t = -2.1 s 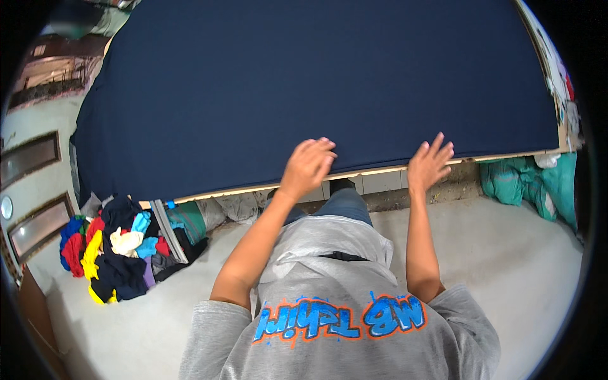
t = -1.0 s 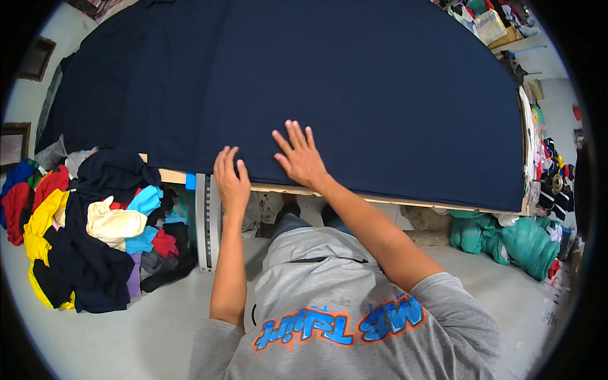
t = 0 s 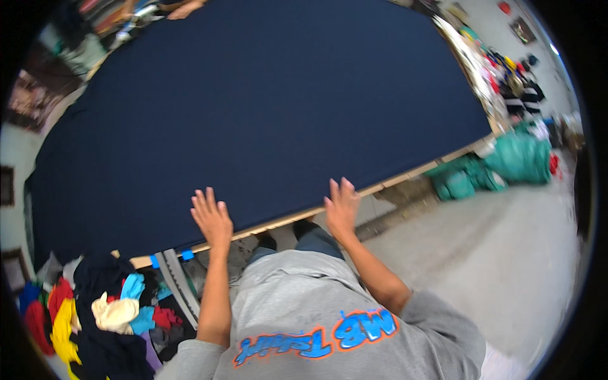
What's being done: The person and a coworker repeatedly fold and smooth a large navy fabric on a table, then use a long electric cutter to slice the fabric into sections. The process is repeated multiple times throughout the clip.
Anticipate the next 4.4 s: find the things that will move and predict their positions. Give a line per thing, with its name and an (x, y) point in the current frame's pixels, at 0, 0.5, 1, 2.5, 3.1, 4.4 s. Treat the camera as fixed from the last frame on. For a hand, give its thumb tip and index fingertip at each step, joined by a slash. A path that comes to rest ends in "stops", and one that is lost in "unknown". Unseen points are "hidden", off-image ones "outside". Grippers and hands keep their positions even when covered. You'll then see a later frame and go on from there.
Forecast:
large navy fabric: (257, 114) (257, 114) (257, 114) (257, 114) (257, 114) (288, 94)
electric fabric cutter with blue handle: hidden (119, 125) (153, 264) hidden hidden hidden
long metal cutter guide rail: (178, 287) (178, 287) (178, 287) (147, 184) (128, 177) (388, 226)
left hand: (221, 203)/(208, 188) (161, 220)/(146, 221) (179, 282)/(172, 283) (185, 304)/(197, 306) (165, 297)/(175, 301) (149, 201)/(142, 210)
right hand: (330, 200)/(337, 182) (362, 240)/(361, 237) (319, 221)/(323, 220) (183, 206)/(177, 186) (184, 225)/(173, 211) (387, 236)/(391, 230)

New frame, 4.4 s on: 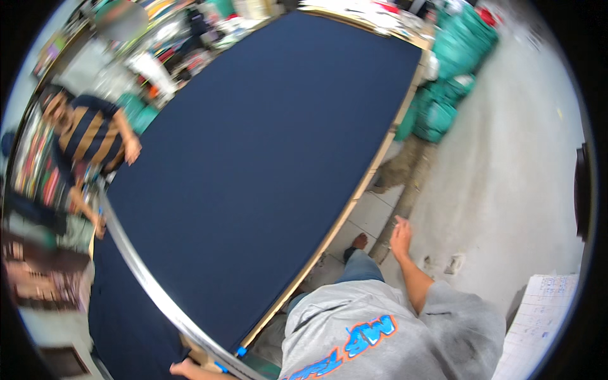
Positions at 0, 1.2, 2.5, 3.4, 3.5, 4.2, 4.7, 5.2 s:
large navy fabric: (223, 195) (344, 50) (363, 14) (375, 11) (373, 11) (380, 16) (377, 17) (364, 32)
left hand: (195, 330)/(195, 338) (305, 85)/(305, 104) (383, 52)/(377, 65) (387, 42)/(382, 47) (382, 46)/(377, 51) (388, 56)/(378, 67) (372, 48)/(376, 62) (380, 93)/(374, 105)
right hand: (395, 227)/(396, 218) (443, 151)/(440, 154) (382, 38)/(380, 30) (398, 39)/(392, 44) (400, 39)/(393, 43) (405, 35)/(404, 39) (401, 30)/(401, 34) (408, 46)/(409, 49)

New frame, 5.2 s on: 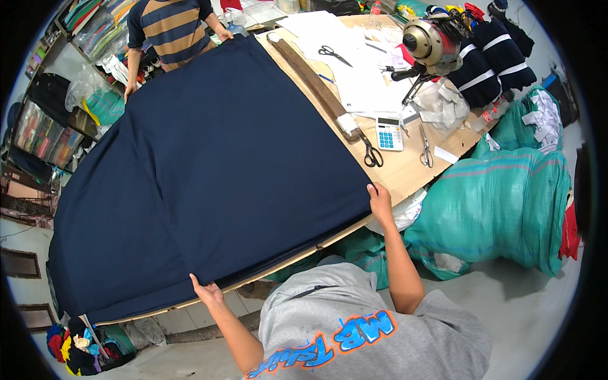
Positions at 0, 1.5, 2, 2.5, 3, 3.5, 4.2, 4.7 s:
large navy fabric: (204, 176) (204, 199) (204, 195) (208, 193) (212, 189) (205, 189) stops
left hand: (187, 273)/(193, 269) (188, 288)/(204, 288) (190, 288)/(209, 291) (191, 288)/(208, 290) (188, 299)/(195, 295) (222, 241)/(213, 231) (241, 241)/(228, 230) (242, 241)/(228, 231)
right hand: (369, 184)/(369, 187) (375, 193)/(379, 198) (375, 196)/(379, 199) (376, 196)/(379, 199) (374, 198)/(377, 197) (310, 195)/(316, 177) (363, 193)/(373, 180) (349, 140)/(353, 121)

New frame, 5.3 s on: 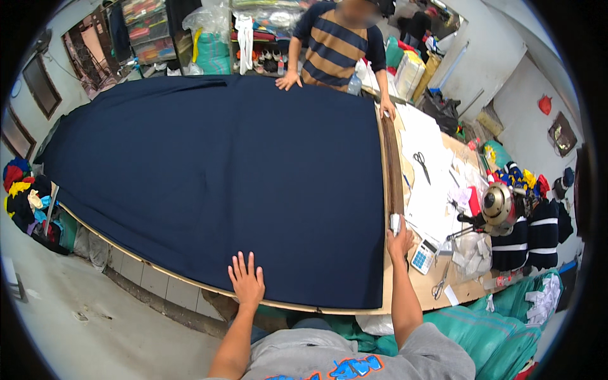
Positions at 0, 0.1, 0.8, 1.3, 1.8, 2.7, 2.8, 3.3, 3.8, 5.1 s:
large navy fabric: (233, 185) (233, 185) (175, 179) (161, 182) (152, 184) (145, 161) (143, 155) (134, 152) (142, 156) (119, 176)
long brown bar with white-wrapped ends: (394, 169) (386, 165) (351, 168) stops
left hand: (259, 269)/(251, 254) (261, 269)/(251, 253) (159, 272)/(165, 268) (106, 263)/(112, 257) (88, 212)/(94, 213) (74, 182)/(78, 185) (72, 179)/(77, 182) (54, 169)/(61, 173) (53, 176)/(57, 179) (60, 194)/(59, 200)
right hand: (388, 233)/(403, 215) (380, 232)/(396, 215) (177, 249)/(173, 236) (171, 237)/(164, 231) (203, 253)/(208, 237) (141, 225)/(146, 228) (135, 222)/(139, 224) (101, 216)/(98, 219) (82, 210)/(81, 214) (97, 223)/(93, 228)

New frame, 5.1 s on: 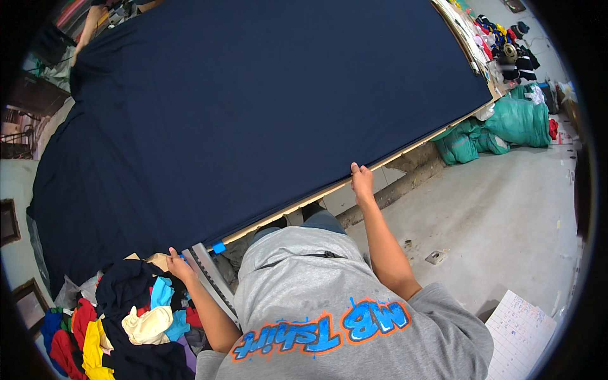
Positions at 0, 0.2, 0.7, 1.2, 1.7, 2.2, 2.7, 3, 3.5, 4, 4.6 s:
large navy fabric: (242, 119) (243, 119) (245, 122) (242, 124) (231, 123) (257, 111) (297, 98) (145, 165) stops
left hand: (167, 247)/(176, 258) (167, 248)/(177, 257) (167, 250)/(177, 259) (170, 249)/(181, 259) (161, 251)/(161, 250) unknown
right hand: (353, 161)/(354, 172) (355, 162)/(356, 173) (357, 162)/(358, 175) (356, 162)/(358, 176) (355, 162)/(357, 176) (352, 160)/(353, 171) (356, 158)/(357, 167) (365, 103)/(372, 92) (394, 146)/(404, 138) (400, 102)/(409, 95) (415, 174)/(413, 176)

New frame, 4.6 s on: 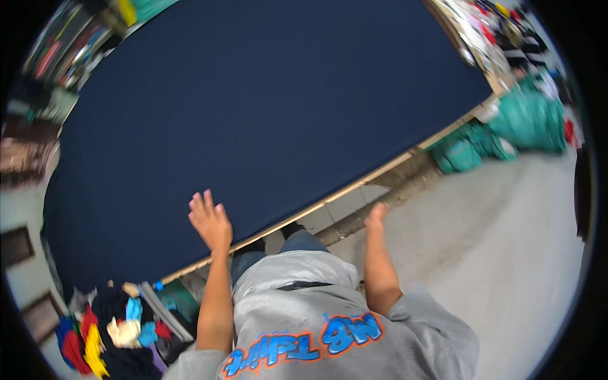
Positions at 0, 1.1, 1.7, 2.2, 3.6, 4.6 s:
electric fabric cutter with blue handle: hidden hidden hidden hidden (56, 197) (107, 269)
left hand: (215, 211)/(203, 197) (137, 268)/(125, 267) (145, 281)/(133, 276) (156, 252)/(144, 244) (127, 277)/(126, 268) (124, 291)/(120, 279)
right hand: (372, 197)/(374, 197) (177, 238)/(165, 224) (188, 272)/(175, 262) (230, 233)/(229, 231) (202, 225)/(196, 209) (205, 225)/(197, 208)

